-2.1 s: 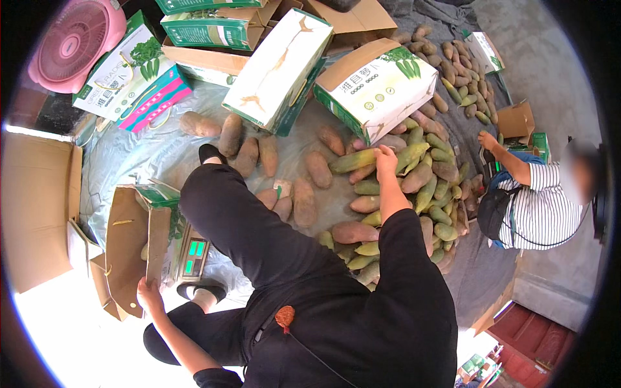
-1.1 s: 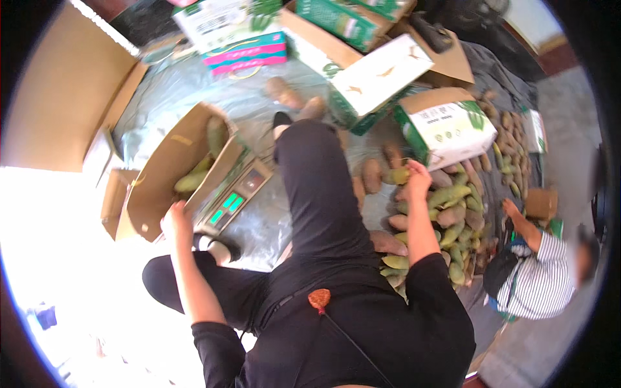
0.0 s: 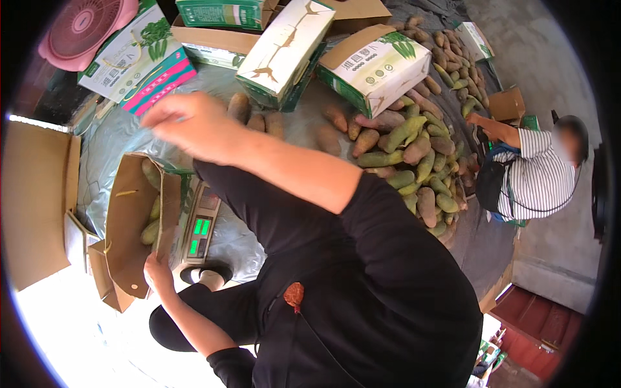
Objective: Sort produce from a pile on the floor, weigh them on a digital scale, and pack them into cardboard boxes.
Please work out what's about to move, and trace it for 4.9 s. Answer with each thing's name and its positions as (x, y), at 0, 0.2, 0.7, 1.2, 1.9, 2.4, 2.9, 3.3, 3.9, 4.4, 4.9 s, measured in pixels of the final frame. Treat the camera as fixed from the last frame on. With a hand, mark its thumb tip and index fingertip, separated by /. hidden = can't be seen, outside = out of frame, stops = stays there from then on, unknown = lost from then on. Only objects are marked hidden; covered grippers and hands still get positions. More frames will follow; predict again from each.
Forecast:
green radish: (403, 133) (403, 133) (403, 133) (403, 133) (403, 133) (407, 127) (340, 99) (217, 72) (149, 205) (139, 223) (139, 223)
left hand: (163, 257)/(158, 255) (161, 257)/(156, 255) (160, 257)/(156, 254) (159, 256)/(155, 253) (157, 260)/(153, 258) (160, 267)/(154, 262) (166, 257)/(161, 254) (165, 254)/(159, 248) (161, 252)/(158, 251) (152, 249)/(146, 240) (142, 255)/(138, 250)
right hand: (158, 133)/(148, 125) (265, 100)/(260, 95) (336, 171)/(334, 172) (353, 175)/(353, 166) (384, 147)/(381, 144) (384, 142)/(379, 138) (353, 125)/(345, 110) (212, 91)/(207, 53) (130, 269)/(118, 258) (319, 113)/(315, 105) (381, 189)/(380, 183)

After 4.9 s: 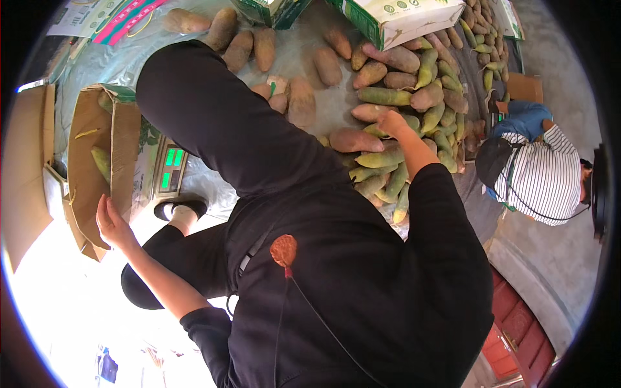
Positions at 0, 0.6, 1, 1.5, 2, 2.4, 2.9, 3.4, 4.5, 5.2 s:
green radish: (380, 157) (393, 151) (400, 147) (355, 80) (70, 86) (117, 129) stops
long green radish: (403, 124) (403, 124) (403, 124) (403, 124) (403, 124) (403, 124) (403, 124) (395, 125) (400, 122) (304, 16)
large purple-red radish: (356, 141) (356, 141) (356, 141) (342, 115) (336, 98) stops
right hand: (379, 128)/(380, 122) (368, 163)/(365, 151) (373, 164)/(370, 160) (370, 72)/(372, 52) unknown

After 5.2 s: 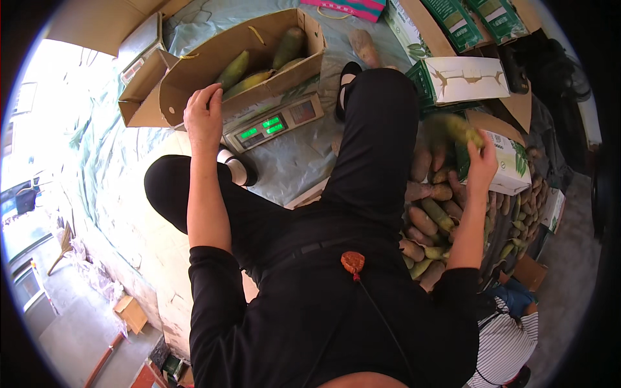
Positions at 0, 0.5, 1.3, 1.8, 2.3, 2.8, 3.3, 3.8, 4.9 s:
open green-and-white cardboard box: (243, 70) (243, 70) (243, 70) (243, 70) (243, 70) (243, 70) (245, 66) (239, 71) (159, 230)
long green radish: (454, 131) (277, 45) (276, 60) stops
left hand: (219, 90)/(217, 87) (214, 93)/(214, 88) (216, 93)/(214, 89) (225, 89)/(225, 85) (216, 93)/(216, 88) (186, 90)/(186, 82) (169, 100)/(166, 111) (169, 115)/(166, 122) (162, 276)/(165, 280)
right hand: (472, 143)/(479, 129) (365, 17)/(361, 4) (403, 209)/(401, 208) (392, 202)/(391, 198) (431, 106)/(430, 100) (324, 14)/(326, 9) (320, 39)/(329, 36) (309, 37)/(310, 37) (174, 180)/(176, 175)

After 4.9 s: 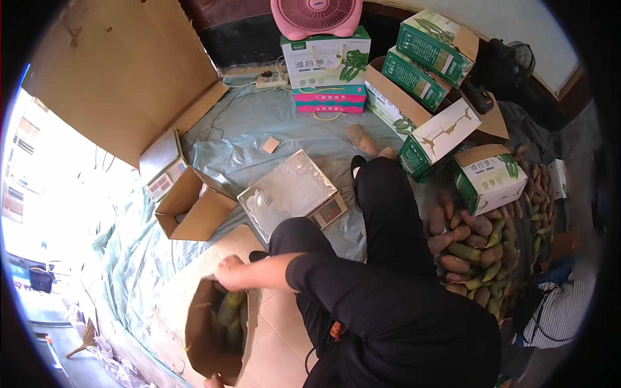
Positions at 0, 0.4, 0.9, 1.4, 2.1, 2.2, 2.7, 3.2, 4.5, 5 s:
open green-and-white cardboard box: (217, 328) (264, 352) (267, 331) stops
green-and-white cardboard box with yellow handles: (488, 179) (488, 179) (488, 179) (488, 179) (488, 179) (488, 179) (495, 179) (494, 176) (488, 175) (506, 179)
left hand: (216, 372)/(219, 376) (230, 375)/(227, 374) (237, 297)/(228, 291) (269, 305)/(262, 298) (271, 313)/(265, 308) (270, 314)/(264, 310) (248, 251)/(247, 241) (515, 282)/(528, 281) (500, 280)/(519, 284) (426, 251)/(417, 249)
right hand: (231, 281)/(231, 278) (264, 320)/(261, 315) (226, 245)/(226, 241) (417, 156)/(415, 154) (446, 208)/(446, 206) (454, 205)/(456, 201) (475, 208)/(482, 195) (474, 223)/(486, 207) (488, 238)/(499, 220) (526, 207)/(530, 206)

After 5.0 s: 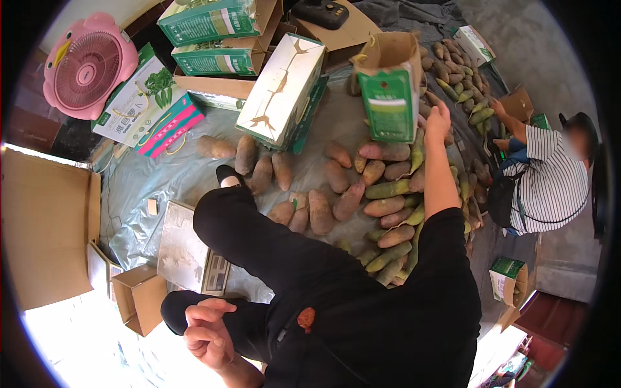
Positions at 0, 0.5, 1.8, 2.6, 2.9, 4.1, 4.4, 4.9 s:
green-and-white cardboard box with yellow handles: (390, 87) (363, 91) (395, 129) outside (128, 198) (144, 254) (162, 258) (162, 258)
left hand: (223, 343)/(220, 339) (217, 332)/(213, 323) (210, 295)/(207, 286) (174, 287)/(170, 279) (162, 304)/(152, 299) (179, 286)/(148, 279) (174, 285)/(142, 278) (179, 285)/(170, 279)
right hand: (433, 107)/(439, 101) (374, 88)/(378, 76) (400, 156)/(398, 155) (353, 43)/(353, 32) (119, 145)/(111, 139) (233, 140)/(227, 132) (321, 169)/(318, 162) (364, 202)/(364, 194)

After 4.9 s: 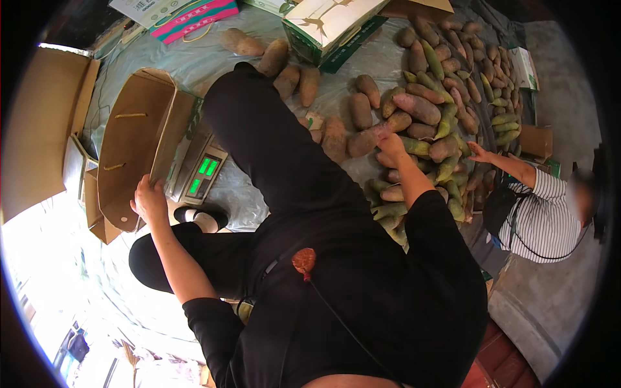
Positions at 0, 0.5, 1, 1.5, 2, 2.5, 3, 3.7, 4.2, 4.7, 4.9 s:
large purple-red radish: (367, 141) (365, 138) (366, 136) (331, 87) (117, 112) (161, 154) (158, 134) stops
short reddish-brown radish: (360, 111) (360, 111) (360, 111) (360, 111) (360, 111) (360, 111) (360, 111) (360, 111) (355, 111) (340, 110) (319, 88)
right hand: (378, 147)/(380, 139) (368, 138)/(379, 145) (359, 140)/(376, 142) (339, 100)/(347, 67) (157, 97)/(120, 83) (173, 146)/(163, 139) (143, 110)/(134, 98) (365, 123)/(375, 116) (352, 124)/(370, 118) (345, 120)/(354, 116) (332, 105)/(339, 96)

